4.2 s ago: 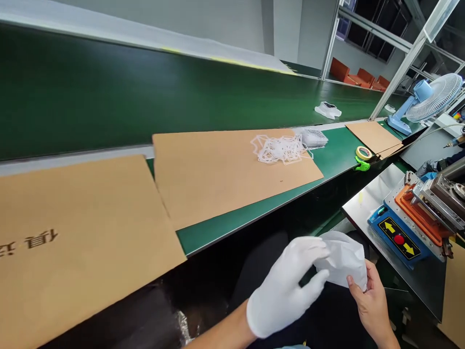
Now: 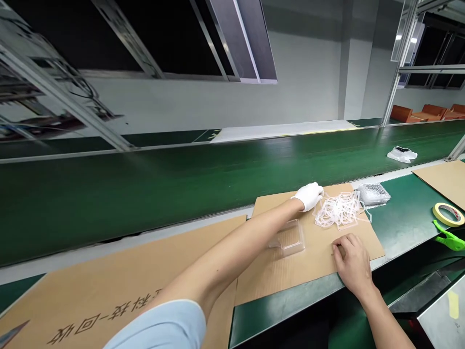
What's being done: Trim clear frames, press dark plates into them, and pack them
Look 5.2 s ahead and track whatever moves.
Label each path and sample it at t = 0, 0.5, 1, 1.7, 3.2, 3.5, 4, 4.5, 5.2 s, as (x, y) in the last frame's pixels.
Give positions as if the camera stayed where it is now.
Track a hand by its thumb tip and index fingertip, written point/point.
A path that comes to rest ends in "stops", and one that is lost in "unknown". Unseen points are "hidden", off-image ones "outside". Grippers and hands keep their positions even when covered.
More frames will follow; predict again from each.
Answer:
clear plastic frame: (288, 238) (288, 238) (288, 238) (294, 243) (277, 256) stops
thin white gasket: (325, 199) (319, 186) (323, 216) (333, 294) (275, 255) stops
left hand: (322, 197)/(321, 199) (304, 182)/(306, 179) (317, 300)/(319, 301) (294, 257)/(286, 258) (265, 249)/(270, 252) (264, 246)/(267, 248) (263, 244)/(265, 247) (262, 247)/(265, 246) (264, 244)/(268, 240)
right hand: (337, 247)/(334, 249) (338, 246)/(337, 252) (306, 266)/(311, 257) (340, 284)/(320, 274) (285, 239)/(286, 233) (286, 236)/(288, 228) (285, 231)/(288, 223) (284, 230)/(287, 223) (284, 257)/(291, 243)

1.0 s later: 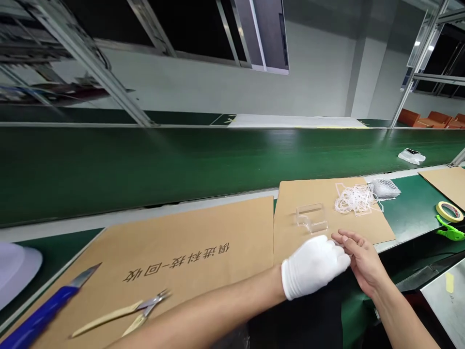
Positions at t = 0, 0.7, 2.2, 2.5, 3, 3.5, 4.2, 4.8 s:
clear plastic frame: (311, 218) (317, 222) (308, 229) stops
thin white gasket: (348, 199) (364, 253) (308, 227) stops
left hand: (346, 260)/(345, 264) (318, 233)/(311, 234) (301, 221)/(302, 225) (299, 219)/(299, 222) (298, 217)/(297, 221) (297, 220)/(297, 220) (297, 218)/(297, 216) (296, 215)/(297, 217)
right hand: (339, 234)/(337, 231) (369, 246)/(352, 239) (317, 215)/(316, 211) (316, 213)/(315, 208) (315, 209)/(315, 204) (314, 209)/(314, 204) (315, 229)/(318, 220) (312, 216)/(314, 210)

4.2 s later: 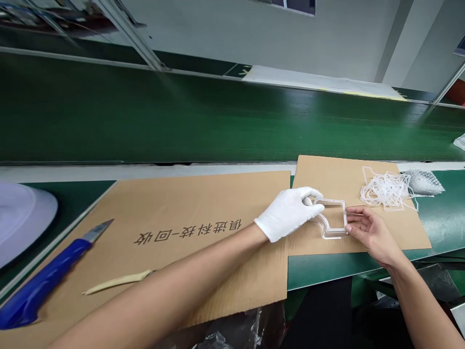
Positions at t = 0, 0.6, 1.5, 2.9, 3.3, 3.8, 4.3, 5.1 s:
left hand: (322, 206)/(321, 203) (320, 201)/(320, 203) (323, 202)/(323, 205) (319, 214)/(324, 203) (319, 210)/(322, 202) (326, 203)/(325, 201) (333, 216)/(331, 200) (423, 193)/(410, 193)
right hand: (344, 225)/(345, 212) (340, 207)/(340, 198) (326, 200)/(331, 204) (325, 214)/(327, 202) (327, 215)/(333, 198) (343, 203)/(344, 199) (346, 217)/(349, 205) (397, 325)/(384, 327)

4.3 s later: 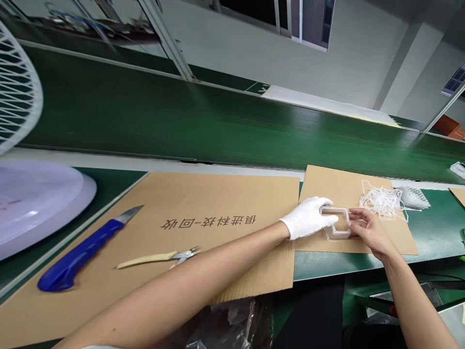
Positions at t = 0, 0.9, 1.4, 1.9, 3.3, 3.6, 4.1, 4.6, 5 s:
bubble wrap pouch: hidden (421, 200) (447, 213) outside outside outside (273, 309) hidden hidden
dark plate with silver rim: hidden hidden hidden hidden (389, 341) outside (405, 338) outside (353, 329)
left hand: (335, 219)/(332, 206) (409, 205)/(399, 205) unknown
right hand: (346, 220)/(347, 212) (386, 321)/(374, 328) unknown

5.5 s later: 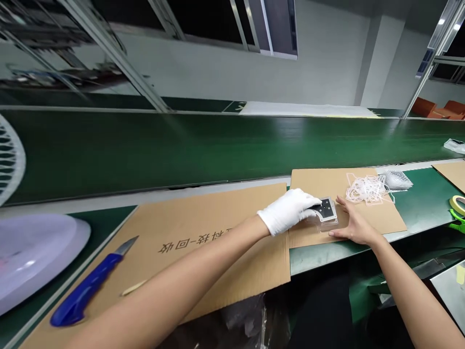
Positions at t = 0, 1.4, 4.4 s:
left hand: (319, 212)/(319, 213) (313, 217)/(317, 212) outside
right hand: (330, 235)/(337, 197) (325, 231)/(328, 201) outside

